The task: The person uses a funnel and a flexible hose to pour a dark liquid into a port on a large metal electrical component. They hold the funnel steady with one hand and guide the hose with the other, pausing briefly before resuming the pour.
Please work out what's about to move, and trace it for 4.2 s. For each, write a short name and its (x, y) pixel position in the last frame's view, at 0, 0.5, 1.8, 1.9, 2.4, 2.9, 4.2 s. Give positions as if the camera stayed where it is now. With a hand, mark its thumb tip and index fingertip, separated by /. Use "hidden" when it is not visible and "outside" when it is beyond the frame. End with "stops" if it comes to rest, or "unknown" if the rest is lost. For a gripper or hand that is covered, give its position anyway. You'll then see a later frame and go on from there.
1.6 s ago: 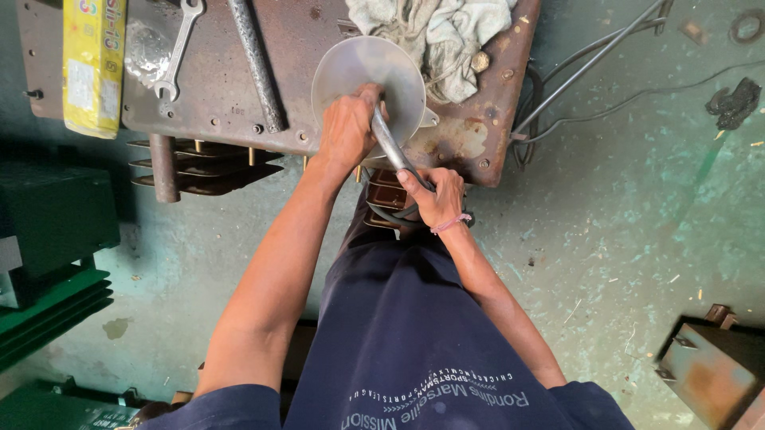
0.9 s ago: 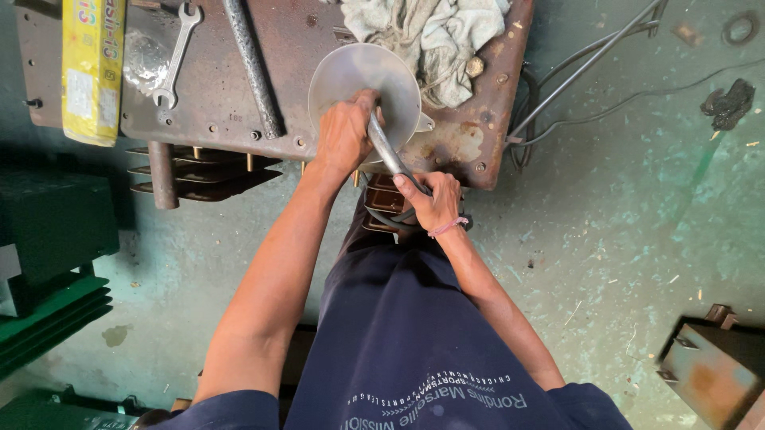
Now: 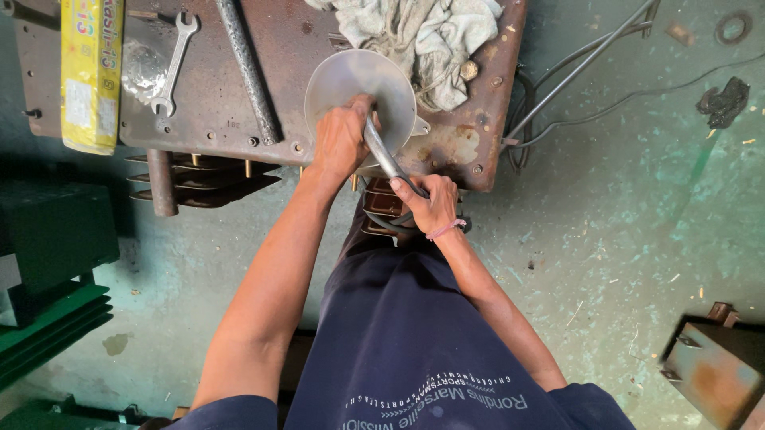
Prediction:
dark flexible hose: (390, 166) (390, 166) (389, 165) (389, 165) (368, 166) (366, 160) (389, 164)
right hand: (393, 181)/(415, 204) (393, 183)/(409, 202) (391, 182)/(407, 200) (392, 182)/(406, 199) (376, 190)/(400, 192) (377, 186)/(409, 207) (394, 182)/(411, 201)

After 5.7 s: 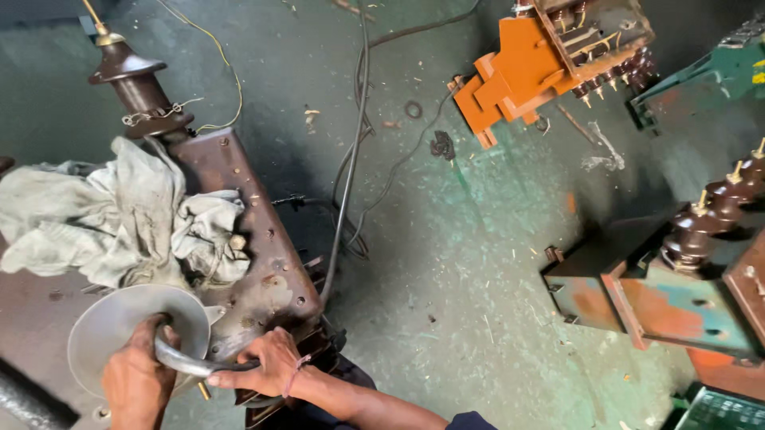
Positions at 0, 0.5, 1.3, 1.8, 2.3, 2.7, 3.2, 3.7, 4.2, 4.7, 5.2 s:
translucent plastic funnel: (139, 340) (139, 340) (139, 340) (139, 340) (139, 340) (139, 340) (169, 313) (184, 295) (185, 297) (173, 307) (171, 309)
dark flexible hose: (197, 368) (195, 366) (196, 363) (196, 364) (205, 358) (228, 341) (260, 299) (259, 280) (257, 280) (258, 272) (262, 272)
left hand: (173, 330)/(164, 313) (173, 331)/(161, 315) (172, 328)/(161, 313) (172, 330)/(162, 315) (178, 323)/(167, 309) (185, 320)/(173, 310) (170, 353)/(134, 346) (183, 327)/(157, 317) (181, 325)/(158, 314) (166, 335)/(153, 320) (166, 337)/(147, 321)
right hand: (216, 384)/(258, 370) (215, 385)/(266, 373) (216, 382)/(265, 373) (214, 384)/(265, 373) (225, 374)/(254, 362) (241, 353)/(274, 353) (287, 314)/(309, 328) (289, 297)/(306, 315) (286, 296)/(307, 310) (299, 294)/(321, 303) (302, 294)/(321, 302)

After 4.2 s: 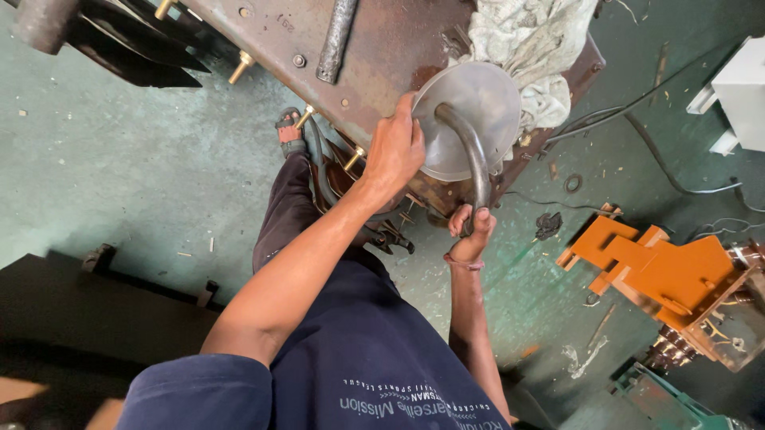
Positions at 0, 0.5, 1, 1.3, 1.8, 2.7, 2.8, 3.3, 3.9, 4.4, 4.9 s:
translucent plastic funnel: (463, 121) (458, 118) (458, 118) (456, 118) (454, 118) (451, 111) (460, 120) (460, 124) (446, 113) (432, 106) (413, 63)
dark flexible hose: (479, 170) (490, 169) (491, 171) (489, 172) (488, 172) (487, 172) (485, 177) (495, 183) (505, 195) (511, 216) (552, 230)
left hand: (416, 122)/(413, 93) (410, 117)/(415, 94) (409, 118)/(414, 90) (408, 114)/(410, 88) (405, 118)/(407, 93) (402, 115)/(406, 96) (409, 108)/(417, 83) (409, 120)/(414, 95) (394, 116)/(403, 94) (382, 98)/(392, 76) (370, 62)/(380, 44)
right hand: (488, 210)/(461, 225) (497, 221)/(480, 237) (498, 224)/(481, 237) (498, 225)/(469, 239) (498, 224)/(466, 238) (496, 227)/(467, 239) (496, 228)/(465, 239) (502, 240)/(472, 251) (517, 260)/(478, 263) (534, 290)/(483, 285) (565, 320)/(502, 308)

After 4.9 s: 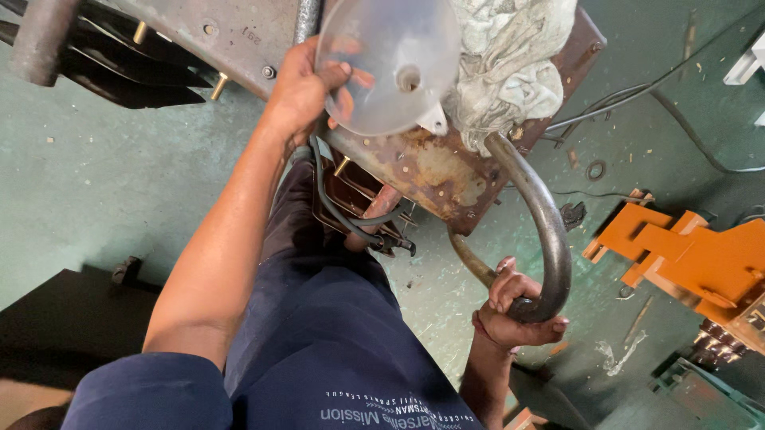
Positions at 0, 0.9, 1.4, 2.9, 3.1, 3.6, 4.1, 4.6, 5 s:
translucent plastic funnel: (387, 64) (300, 154) (347, 58) (336, 39) stops
dark flexible hose: (551, 227) (506, 209) (518, 216) (540, 157) (546, 148) (547, 164) (511, 158) (523, 131) (536, 122)
left hand: (346, 68)/(355, 48) (276, 144)/(278, 126) (315, 67)/(305, 44) (508, 123)/(499, 76) (510, 123)/(506, 82) (503, 146)/(502, 99) (497, 142)/(495, 99) (498, 138)/(502, 101) (505, 137)/(504, 95)
right hand: (568, 323)/(503, 310) (534, 300)/(480, 293) (542, 305)/(483, 300) (568, 261)/(505, 270) (577, 255)/(512, 264) (563, 273)/(499, 273) (537, 247)/(481, 258) (554, 221)/(501, 226) (565, 224)/(523, 201)

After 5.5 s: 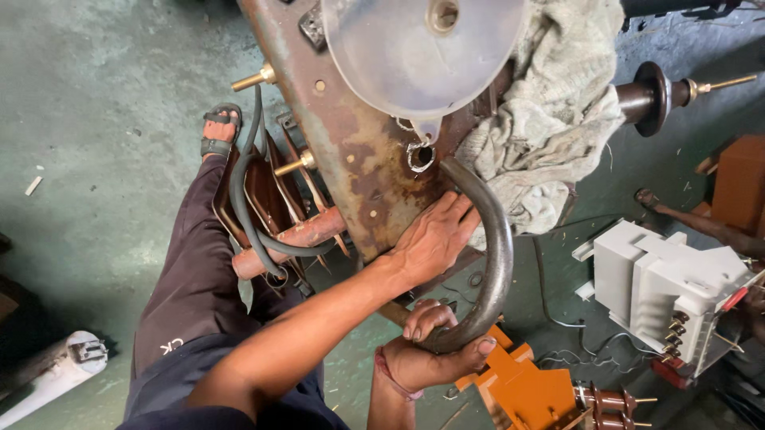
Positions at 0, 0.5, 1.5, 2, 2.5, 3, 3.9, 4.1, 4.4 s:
dark flexible hose: (500, 251) (494, 257) (442, 282) (406, 267) (432, 257) (438, 262) (413, 255) (419, 257) (428, 255)
left hand: (461, 233)/(483, 205) (463, 240)/(480, 214) (428, 245)/(457, 208) (415, 220)/(452, 191) (442, 229)/(475, 186) (437, 244)/(476, 186) (423, 225)/(471, 185) (424, 229)/(467, 186) (433, 241)/(467, 191)
right hand: (492, 349)/(441, 324) (489, 360)/(425, 347) (440, 363)/(389, 338) (411, 335)/(357, 318) (438, 324)/(383, 309) (448, 327)/(387, 309) (422, 320)/(365, 305) (425, 321)/(369, 307) (430, 326)/(377, 313)

